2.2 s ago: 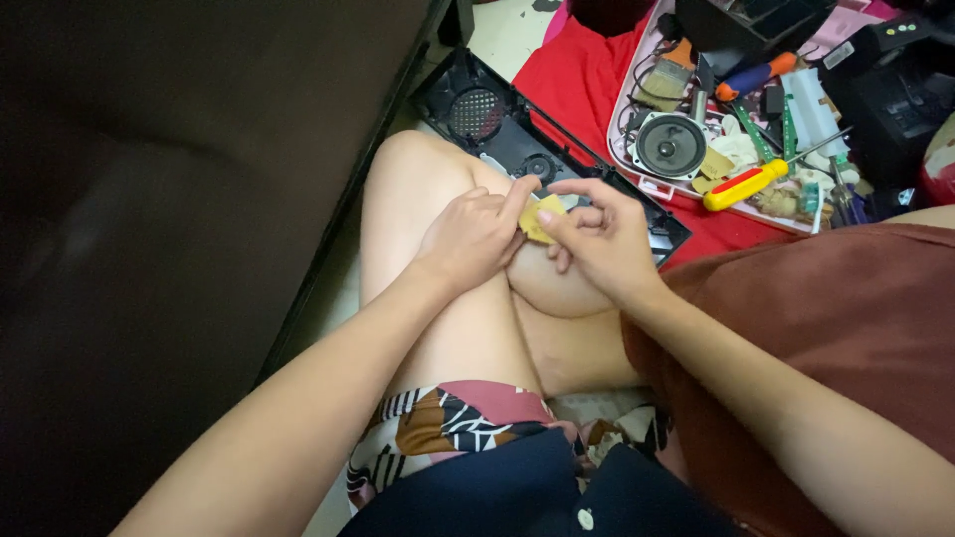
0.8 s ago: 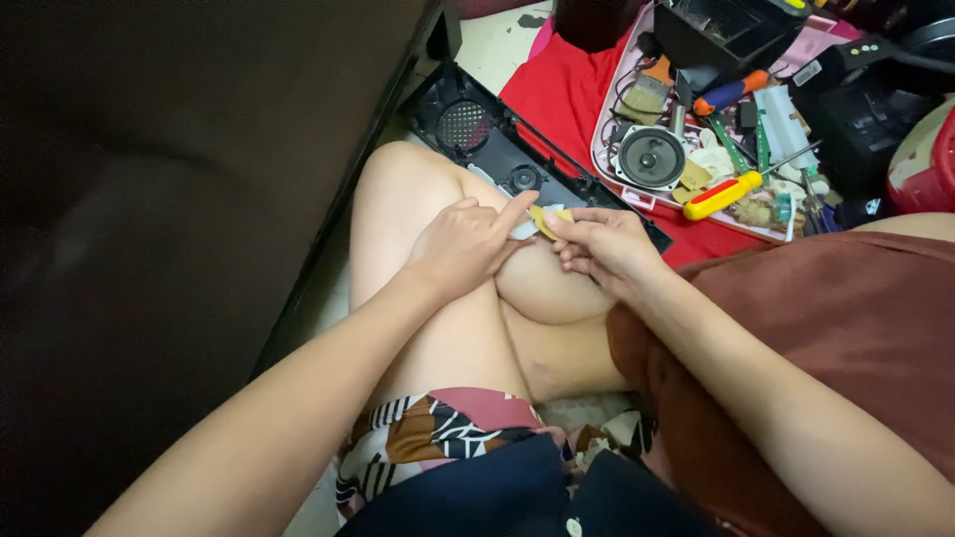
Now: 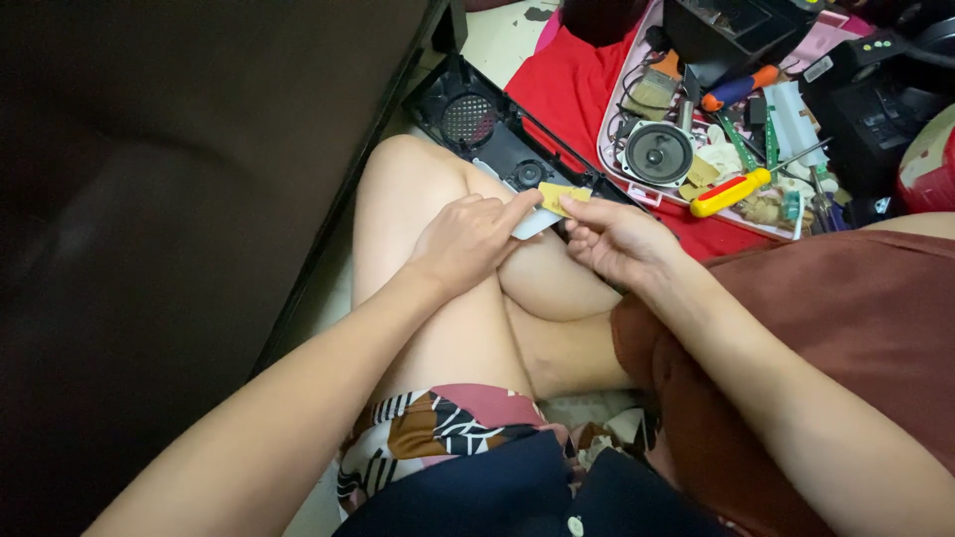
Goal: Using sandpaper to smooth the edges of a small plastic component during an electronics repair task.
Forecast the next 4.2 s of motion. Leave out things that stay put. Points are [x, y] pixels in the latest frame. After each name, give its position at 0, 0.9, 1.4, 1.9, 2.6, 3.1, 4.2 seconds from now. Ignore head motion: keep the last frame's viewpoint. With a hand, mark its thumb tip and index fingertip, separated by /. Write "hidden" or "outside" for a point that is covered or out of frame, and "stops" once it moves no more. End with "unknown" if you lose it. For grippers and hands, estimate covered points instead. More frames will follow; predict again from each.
small yellow sandpaper piece: [564, 198] [628, 180] [559, 215] [554, 216] [566, 223] [577, 227] [592, 231]
white plastic strip: [534, 222] [558, 217] [558, 251] [560, 247] stops
right hand: [565, 201]/[569, 206] [632, 186]/[643, 170] [555, 211]/[555, 210] [547, 216]/[543, 210] [556, 225]/[553, 212] [569, 231]/[566, 217] [587, 241]/[581, 226]

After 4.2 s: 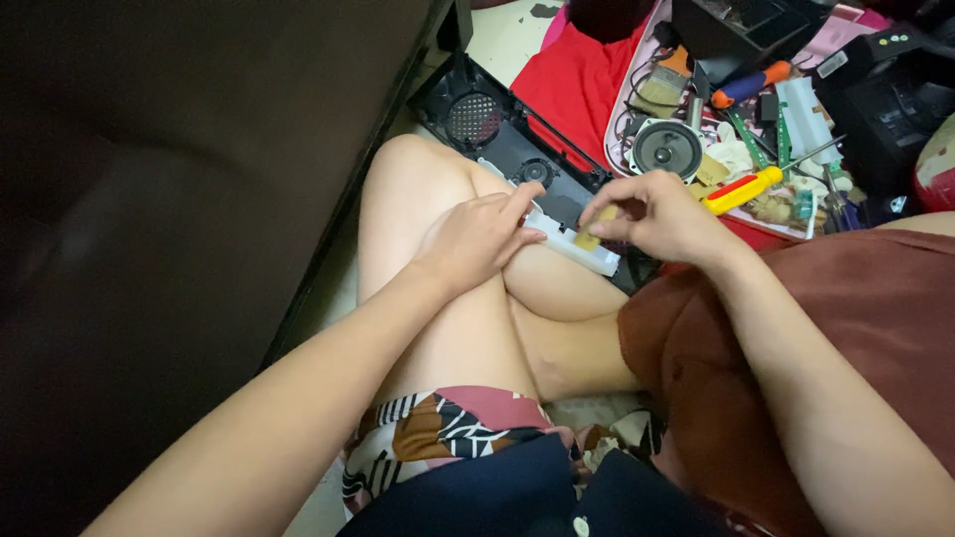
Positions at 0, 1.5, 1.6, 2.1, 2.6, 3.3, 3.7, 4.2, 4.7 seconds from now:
small yellow sandpaper piece: [597, 228] [618, 237] [616, 239] [554, 210] [558, 210] [552, 218] [588, 235] [590, 236] [556, 222]
right hand: [592, 238]/[585, 223] [625, 234]/[615, 224] [618, 242]/[606, 231] [551, 210]/[544, 195] [548, 214]/[552, 198] [552, 226]/[559, 215] [581, 236]/[582, 227] [591, 236]/[589, 227] [560, 220]/[556, 208]

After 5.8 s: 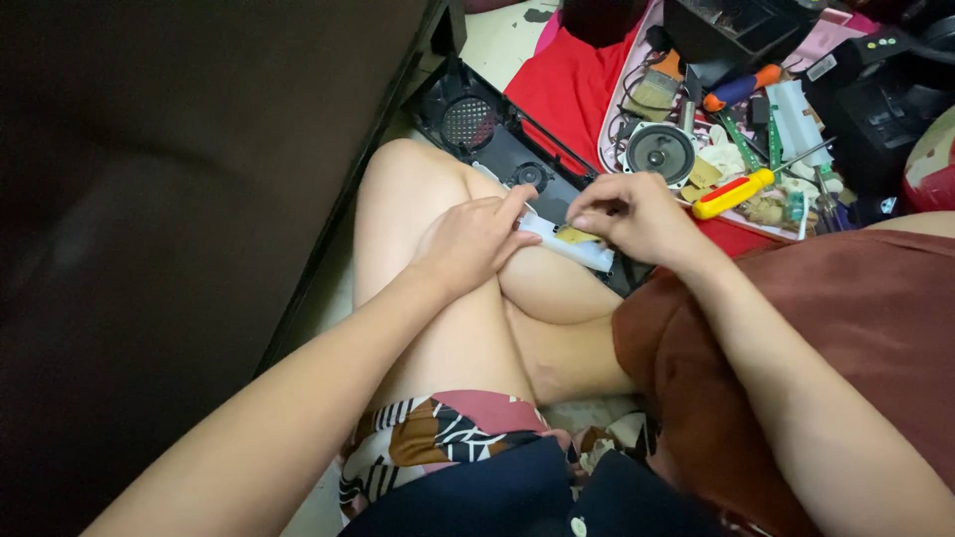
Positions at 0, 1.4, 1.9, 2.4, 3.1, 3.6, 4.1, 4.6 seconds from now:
small yellow sandpaper piece: [579, 231] [598, 231] [569, 226] [618, 244] [575, 224] stops
right hand: [577, 230]/[573, 219] [595, 242]/[590, 230] [571, 232]/[563, 221] [621, 249]/[613, 240] [562, 230]/[558, 223] stops

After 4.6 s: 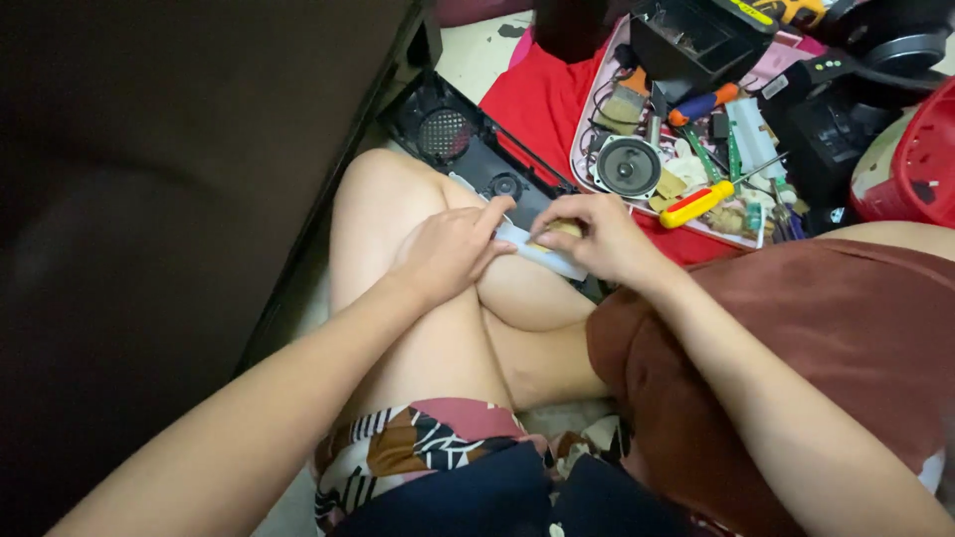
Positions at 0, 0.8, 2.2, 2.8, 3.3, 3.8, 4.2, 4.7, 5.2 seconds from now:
small yellow sandpaper piece: [555, 236] [581, 213] [593, 227] [589, 215] [579, 221] [565, 228] [547, 248] [583, 221] [624, 214]
white plastic strip: [539, 252] [541, 251] [559, 239] [550, 233] [529, 229] [537, 237] [523, 249] [540, 241] [561, 203]
left hand: [506, 248]/[506, 203] [510, 248]/[501, 231] [523, 251]/[499, 252] [517, 251]/[481, 250] [486, 239]/[457, 237] [519, 247]/[501, 277] [522, 260]/[505, 292] [517, 252]/[505, 281] [535, 197]/[509, 239]
right hand: [543, 245]/[538, 235] [581, 215]/[581, 205] [581, 211]/[589, 205] [577, 210]/[590, 198] [569, 209]/[575, 208] [551, 224]/[561, 211] [534, 243]/[545, 220] [570, 213]/[585, 196] [624, 190]/[627, 186]

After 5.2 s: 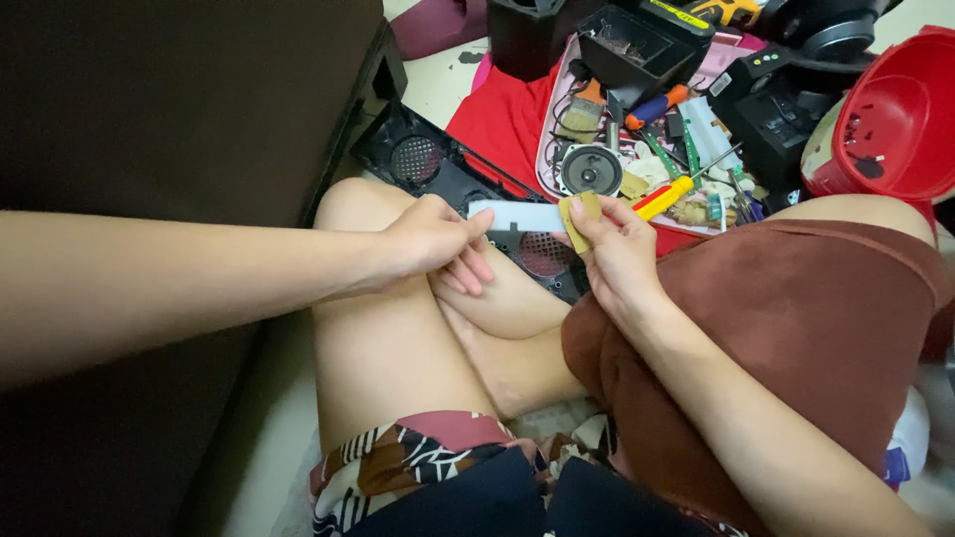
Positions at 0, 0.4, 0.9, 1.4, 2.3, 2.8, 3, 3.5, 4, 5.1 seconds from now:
small yellow sandpaper piece: [580, 221] [544, 253] [535, 269] [538, 275] [550, 249] [574, 218] [581, 220] [610, 202] [578, 203] [560, 230]
white plastic strip: [519, 216] [498, 230] [503, 208] [533, 209] [522, 238] [540, 240] [553, 245] [569, 211] [554, 193] [538, 190]
left hand: [493, 213]/[476, 254] [512, 216]/[519, 248] [506, 242]/[509, 245] [511, 236]/[535, 243] [523, 261]/[518, 262] [539, 253]/[518, 259] [556, 263]/[529, 265] [557, 235]/[540, 246] [543, 224]/[536, 235] [539, 224]/[527, 229]
right hand: [577, 198]/[582, 194] [522, 246]/[529, 231] [522, 265]/[520, 252] [517, 261]/[520, 255] [519, 252]/[523, 236] [553, 213]/[567, 202] [561, 213]/[574, 202] [627, 185]/[619, 185] [587, 192]/[589, 186] [546, 234]/[552, 211]

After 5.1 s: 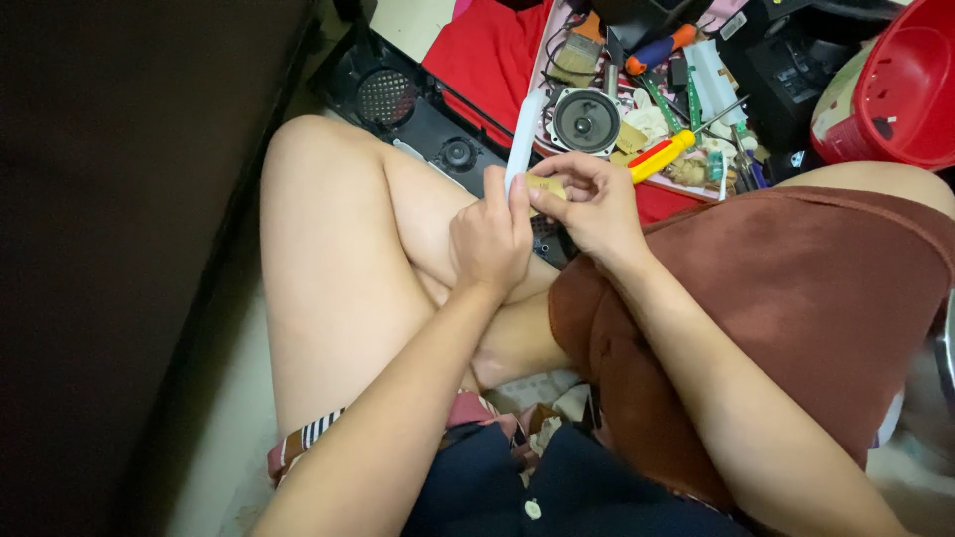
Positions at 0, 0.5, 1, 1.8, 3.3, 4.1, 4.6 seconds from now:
small yellow sandpaper piece: [545, 191] [553, 185] [553, 168] [546, 192] [552, 192] [576, 173] [602, 153]
white plastic strip: [522, 143] [534, 149] [526, 138] [519, 129] [528, 139] [542, 151] [548, 160]
left hand: [521, 183]/[508, 188] [533, 189]/[515, 189] [524, 176]/[506, 181] [514, 171]/[501, 169] [524, 182]/[508, 187] [528, 185]/[515, 192] [535, 192]/[521, 198]
right hand: [528, 195]/[536, 167] [532, 190]/[543, 162] [541, 165]/[551, 160] [529, 205]/[536, 183] [529, 203]/[539, 186] [561, 168]/[573, 161] [588, 148]/[598, 142]

